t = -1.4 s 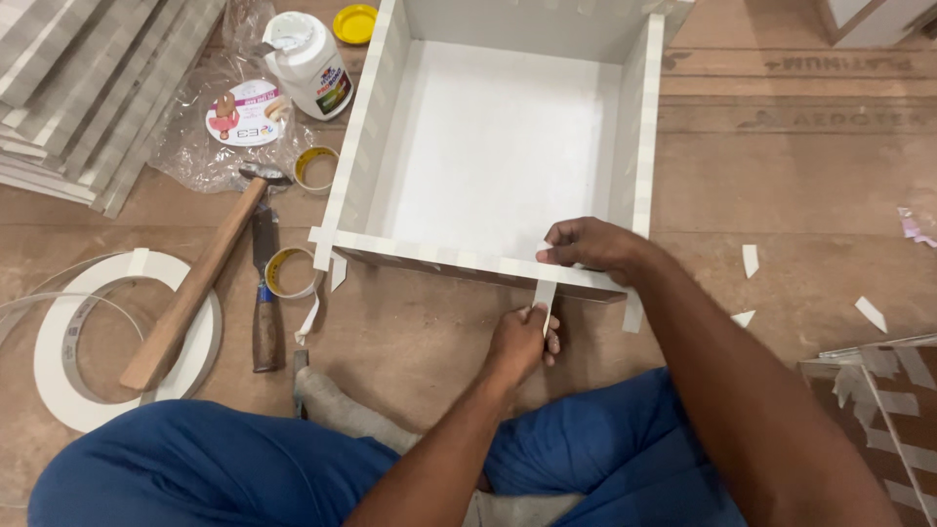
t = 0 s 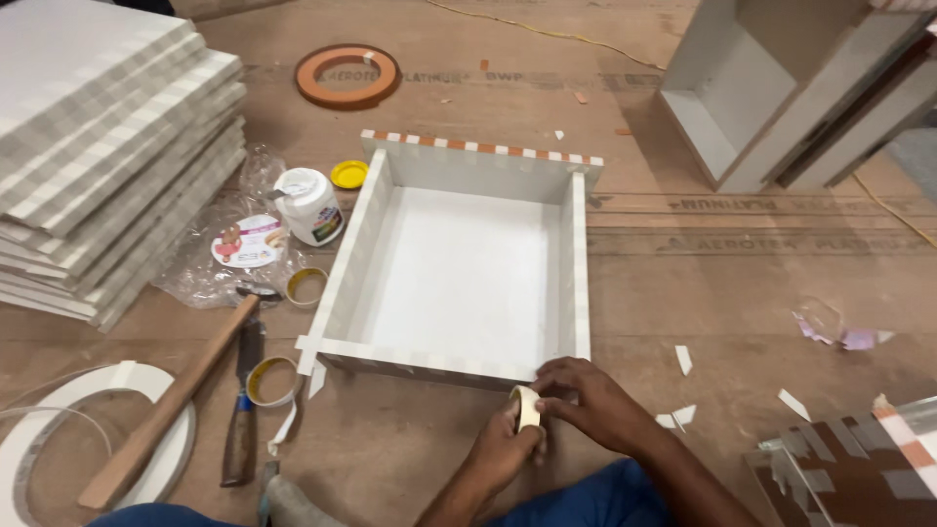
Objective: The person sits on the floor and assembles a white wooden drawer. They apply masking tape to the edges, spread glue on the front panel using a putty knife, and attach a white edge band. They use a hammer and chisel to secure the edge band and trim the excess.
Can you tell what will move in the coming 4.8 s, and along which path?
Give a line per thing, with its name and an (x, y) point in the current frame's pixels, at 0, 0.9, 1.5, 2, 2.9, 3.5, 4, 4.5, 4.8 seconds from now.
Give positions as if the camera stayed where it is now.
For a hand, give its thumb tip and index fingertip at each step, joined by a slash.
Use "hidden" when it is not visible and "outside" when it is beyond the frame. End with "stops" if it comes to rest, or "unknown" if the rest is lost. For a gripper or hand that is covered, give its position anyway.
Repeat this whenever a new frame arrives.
cream masking tape roll: (524, 408) (535, 429) (540, 427) (540, 428) (560, 429) (558, 437) (556, 452) (541, 435) (452, 435)
left hand: (540, 425)/(547, 413) (540, 422)/(555, 436) (537, 409)/(550, 439) (534, 414)/(549, 437) (577, 426)/(591, 454) (564, 426)/(579, 451) (563, 409)/(576, 440) (537, 424)/(537, 442) (437, 449)/(426, 443)
right hand: (541, 400)/(540, 385) (535, 368)/(546, 362) (528, 376)/(539, 349) (536, 405)/(552, 380) (572, 373)/(580, 370) (560, 385)/(572, 374) (568, 408)/(575, 384) (567, 389)/(566, 366) (545, 401)/(545, 357)

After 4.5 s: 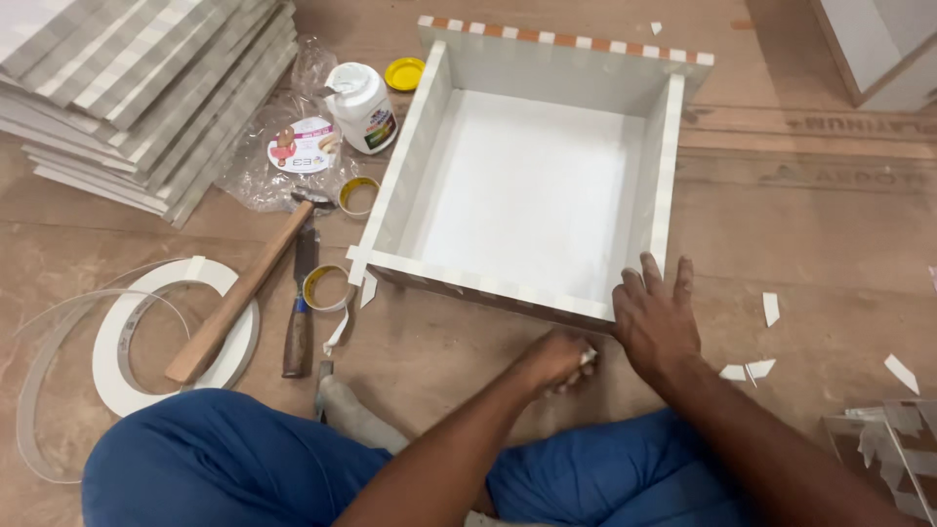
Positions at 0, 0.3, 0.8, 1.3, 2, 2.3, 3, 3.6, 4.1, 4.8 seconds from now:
cream masking tape roll: (584, 357) (492, 349) (513, 345) stops
wooden-handled hammer: (246, 285) (246, 285) (278, 267) (261, 222) (323, 245) (415, 316) (434, 334) (446, 333) (473, 344) (618, 259)
wide chisel with blue collar: (300, 303) (300, 303) (300, 303) (301, 281) (713, 285) (773, 288) (737, 287) (711, 272) (717, 290) (724, 290)
left hand: (581, 347)/(579, 364) (475, 360)/(465, 354) (284, 284)/(268, 266) (279, 229)/(265, 240) (352, 242)/(345, 255) (435, 325)/(422, 334) (458, 342)/(445, 348) (469, 346)/(468, 329) (493, 363)/(494, 343) (594, 308)/(572, 262)
right hand: (619, 314)/(621, 290) (593, 324)/(599, 279) (348, 353)/(314, 339) (299, 344)/(281, 327) (905, 212)/(853, 244) (907, 238)/(878, 249) (816, 224)/(823, 249) (711, 207)/(734, 227) (720, 235)/(743, 247) (715, 239)/(732, 253)

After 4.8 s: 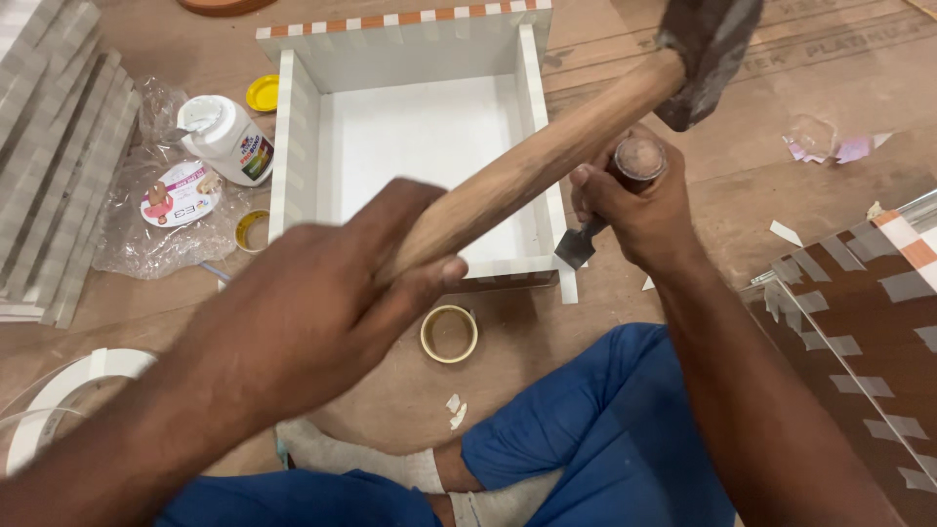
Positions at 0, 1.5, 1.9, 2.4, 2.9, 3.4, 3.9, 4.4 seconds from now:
wooden-handled hammer: (461, 217) (455, 201) (463, 201) (446, 229) (259, 252) (291, 309) (284, 316) (163, 316)
wide chisel with blue collar: (600, 217) (598, 217) (598, 216) (595, 218) (645, 215) (659, 267) (690, 291) (544, 185)
small white edge band offcut: (575, 254) (575, 254) (575, 254) (575, 254) (575, 254) (578, 256) (608, 257) (604, 212)
left hand: (459, 273)/(436, 233) (466, 241)/(430, 206) (472, 254)/(428, 217) (465, 264)/(428, 238) (283, 298)/(291, 297) (308, 329)/(312, 336) (306, 326)/(309, 337) (195, 303)/(199, 305)
right hand: (579, 171)/(598, 179) (578, 170)/(598, 179) (580, 171)/(595, 175) (575, 173)/(594, 182) (651, 142)/(666, 153) (591, 249)/(590, 237) (622, 256)/(616, 251) (506, 136)/(506, 112)

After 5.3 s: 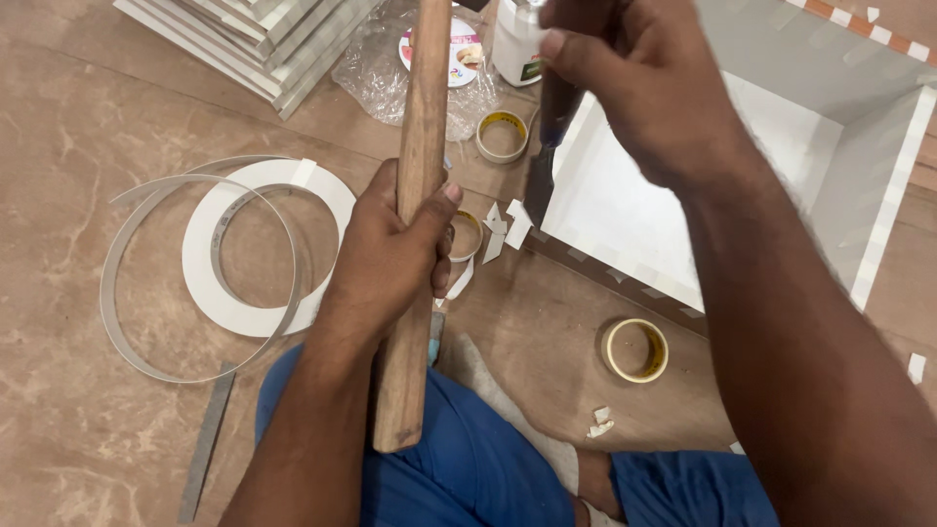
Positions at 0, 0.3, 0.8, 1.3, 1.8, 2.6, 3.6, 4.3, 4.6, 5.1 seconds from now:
wooden-handled hammer: (420, 198) (420, 199) (428, 195) (430, 196) (435, 196) (345, 160) (300, 115) (311, 135) (331, 148) (262, 208)
wide chisel with blue collar: (552, 132) (564, 140) (557, 143) (555, 146) (562, 149) (555, 146) (557, 147) (557, 154) (558, 154) (629, 97)
left hand: (458, 188)/(449, 187) (455, 186)/(448, 182) (467, 187)/(454, 191) (468, 189)/(455, 191) (472, 191)/(461, 194) (385, 196)/(374, 188) (381, 196)/(335, 121) (347, 230)/(300, 180) (348, 235)/(298, 192) (278, 241)/(261, 226)
right hand: (551, 39)/(555, 32) (552, 2)/(558, 17) (546, 38)/(566, 64) (547, 43)/(565, 71) (554, 45)/(574, 77) (510, 108)/(534, 114) (501, 114)/(524, 126) (500, 122)/(526, 135) (498, 123)/(525, 134) outside/(707, 29)

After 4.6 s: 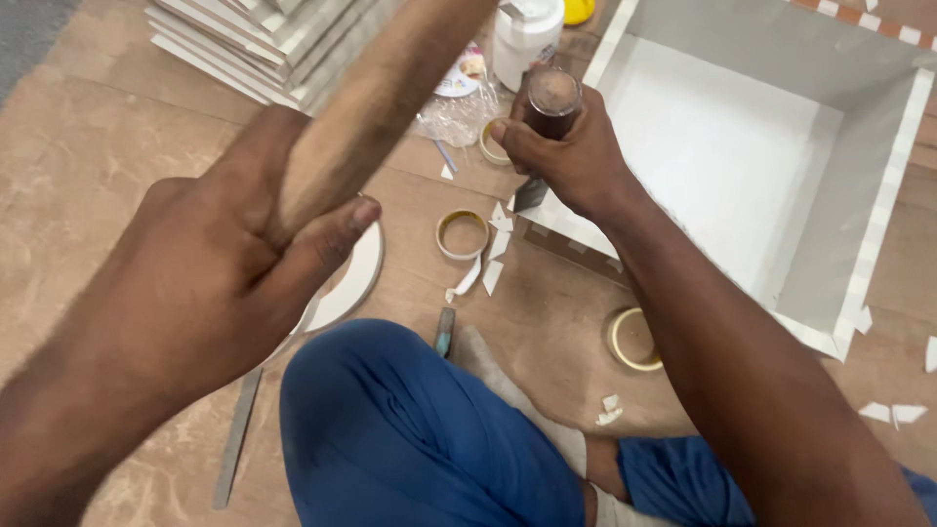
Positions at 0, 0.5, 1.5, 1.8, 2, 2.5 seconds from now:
wooden-handled hammer: (337, 154) (277, 214) (311, 251) stops
wide chisel with blue collar: (542, 154) (608, 101) (627, 380) (608, 372) stops
small white edge band offcut: hidden (508, 210) (522, 203) (440, 188) hidden hidden
left hand: (352, 230)/(308, 194) (292, 244)/(276, 231) (510, 208)/(508, 210) (435, 212)/(427, 206) (455, 218)/(454, 199) (466, 218)/(471, 217)
right hand: (491, 129)/(517, 139) outside/(680, 37) (537, 338)/(563, 334) (547, 293)/(561, 270) (532, 235)/(539, 190) (524, 232)/(522, 205)

